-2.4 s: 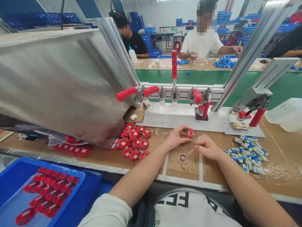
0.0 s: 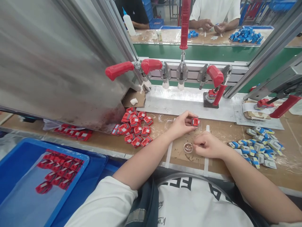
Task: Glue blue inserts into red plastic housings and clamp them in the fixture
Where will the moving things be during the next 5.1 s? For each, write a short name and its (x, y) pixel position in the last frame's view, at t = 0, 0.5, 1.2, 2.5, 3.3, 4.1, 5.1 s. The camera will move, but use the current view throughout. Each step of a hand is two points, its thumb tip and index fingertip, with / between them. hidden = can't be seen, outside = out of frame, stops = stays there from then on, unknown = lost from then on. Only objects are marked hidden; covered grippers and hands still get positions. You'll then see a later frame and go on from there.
thin glue applicator stick: (190, 147) (202, 123) (200, 126) (189, 147) stops
red plastic housing: (195, 122) (196, 124) (196, 123) (194, 116) (196, 118) hidden (216, 122)
blue and grey insert: hidden hidden hidden (257, 128) (205, 118) hidden hidden
left hand: (198, 129)/(196, 119) (199, 131)/(197, 121) (199, 130)/(197, 121) (199, 122)/(196, 111) (198, 124)/(198, 114) (197, 122)/(207, 115) (212, 130)/(226, 117)
right hand: (195, 147)/(206, 149) (206, 122)/(214, 131) (204, 126)/(214, 132) (256, 129)/(257, 128) (205, 119)/(205, 119) (198, 123)/(199, 124) (219, 121)/(211, 122)

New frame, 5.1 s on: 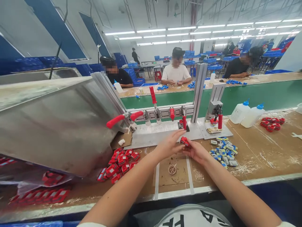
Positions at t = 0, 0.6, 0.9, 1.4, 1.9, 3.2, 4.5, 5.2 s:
thin glue applicator stick: (173, 168) (173, 168) (173, 168) (173, 168) (173, 168) (173, 168) (181, 143) (182, 145)
red plastic housing: (184, 141) (182, 136) (176, 129) (182, 122) stops
left hand: (183, 147)/(188, 135) (185, 139)/(183, 134) (181, 132)/(177, 128) (185, 126)/(182, 121) (184, 123)/(183, 118) (183, 128)/(182, 123) (180, 153)/(179, 144) (180, 153)/(179, 145)
right hand: (186, 139)/(184, 142) (187, 128)/(191, 130) (185, 121)/(188, 123) (188, 118)/(190, 116) (188, 118)/(188, 116) (181, 129)/(186, 120) (183, 141)/(190, 145) (182, 143)/(189, 146)

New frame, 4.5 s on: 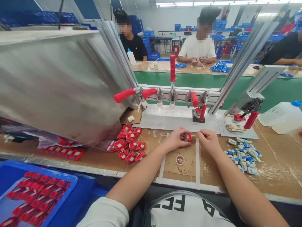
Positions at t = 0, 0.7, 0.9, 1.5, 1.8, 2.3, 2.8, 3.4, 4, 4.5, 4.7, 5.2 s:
thin glue applicator stick: (194, 135) (195, 137) (189, 144) (188, 146) (192, 136) (190, 139) (192, 135) (181, 159) stops
red plastic housing: (188, 137) (187, 138) (187, 136) (186, 137) (186, 137) (186, 137) (186, 137) (187, 131) (183, 129) (186, 135) (186, 135) hidden
blue and grey insert: hidden hidden hidden hidden hidden hidden hidden hidden (215, 136) (193, 135) (192, 135) hidden
left hand: (191, 145)/(191, 135) (190, 145)/(191, 136) (190, 144)/(191, 135) (189, 144)/(189, 135) (189, 145)/(189, 136) (189, 144)/(190, 136) (189, 144)/(190, 136) (189, 137)/(187, 125) (188, 135)/(186, 123) (185, 139)/(192, 128) (185, 138)/(193, 129) (189, 142)/(202, 135)
right hand: (197, 133)/(206, 140) (196, 136)/(204, 141) (192, 143)/(202, 147) (191, 144)/(200, 149) (194, 134)/(201, 141) (194, 137)/(201, 142) (195, 134)/(203, 141) (193, 146)/(199, 148) (214, 140)/(214, 136) (192, 139)/(198, 141) (190, 138)/(195, 141) (191, 139)/(190, 140)

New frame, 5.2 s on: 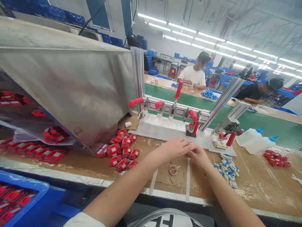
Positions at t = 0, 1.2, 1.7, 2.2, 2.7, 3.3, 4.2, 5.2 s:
thin glue applicator stick: (175, 169) (175, 169) (175, 169) (175, 169) (175, 169) (176, 170) (183, 161) (183, 149)
red-handled toggle clamp lever: (196, 127) (206, 124) (205, 123) (201, 126) (197, 129) stops
left hand: (185, 152)/(196, 146) (196, 132)/(194, 128) (193, 128)/(193, 123) (194, 128)/(193, 123) (190, 136)/(190, 128) (136, 171)/(131, 159) (179, 155)/(177, 148) (178, 157)/(177, 150)
right hand: (186, 150)/(184, 151) (210, 127)/(209, 125) (209, 124)/(203, 124) (201, 132)/(198, 132) (190, 140)/(191, 137) (179, 164)/(187, 168) (186, 154)/(194, 161) (187, 147)/(194, 155)

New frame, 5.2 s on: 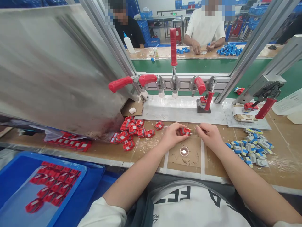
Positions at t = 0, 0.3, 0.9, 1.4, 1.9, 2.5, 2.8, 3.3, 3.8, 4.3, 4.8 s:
thin glue applicator stick: (193, 129) (188, 149) (192, 131) (190, 131) (192, 130) (185, 150) stops
red plastic housing: (184, 132) (185, 131) (184, 132) (184, 131) (184, 131) (184, 125) (184, 125) (183, 130) (195, 135) (199, 148) (205, 134)
blue and grey insert: hidden hidden hidden hidden hidden hidden hidden (229, 128) (209, 130) (207, 146) (207, 131)
left hand: (189, 137)/(187, 129) (187, 136)/(188, 130) (188, 136)/(188, 130) (187, 136)/(188, 130) (188, 136)/(189, 130) (187, 129)/(184, 118) (188, 130)/(184, 119) (181, 126)/(186, 121) (194, 133)/(195, 126) (199, 134)/(205, 141) (205, 129)/(206, 121)
right hand: (197, 127)/(206, 134) (191, 144)/(203, 148) (196, 128)/(205, 136) (193, 128)/(203, 136) (197, 128)/(207, 136) (237, 124)/(240, 130) (245, 129)/(247, 131) (226, 130)/(223, 127) (207, 134)/(205, 127) (212, 148)/(206, 144) (212, 140)/(212, 131)

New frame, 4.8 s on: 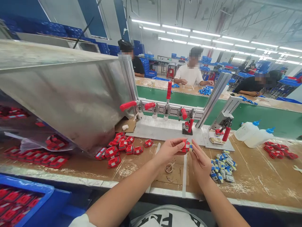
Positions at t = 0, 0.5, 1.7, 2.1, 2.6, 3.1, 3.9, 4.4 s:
thin glue applicator stick: (170, 166) (170, 166) (170, 166) (170, 166) (170, 166) (170, 166) (179, 151) (180, 145)
red plastic housing: (185, 146) (187, 146) (184, 129) (187, 123) stops
red-handled toggle clamp lever: (191, 126) (191, 126) (195, 126) (199, 122) (194, 123) (190, 126) stops
left hand: (186, 144)/(188, 139) (188, 144)/(188, 137) (186, 133)/(185, 130) (189, 126)/(187, 122) (189, 126)/(189, 122) (174, 138)/(173, 134) (177, 152)/(179, 147) (178, 153)/(179, 147)
right hand: (191, 155)/(191, 146) (193, 155)/(192, 145) (198, 122)/(197, 127) (201, 118)/(198, 117) (194, 128)/(192, 129) (184, 137)/(184, 135) (181, 148)/(189, 154) (181, 143)/(187, 149)

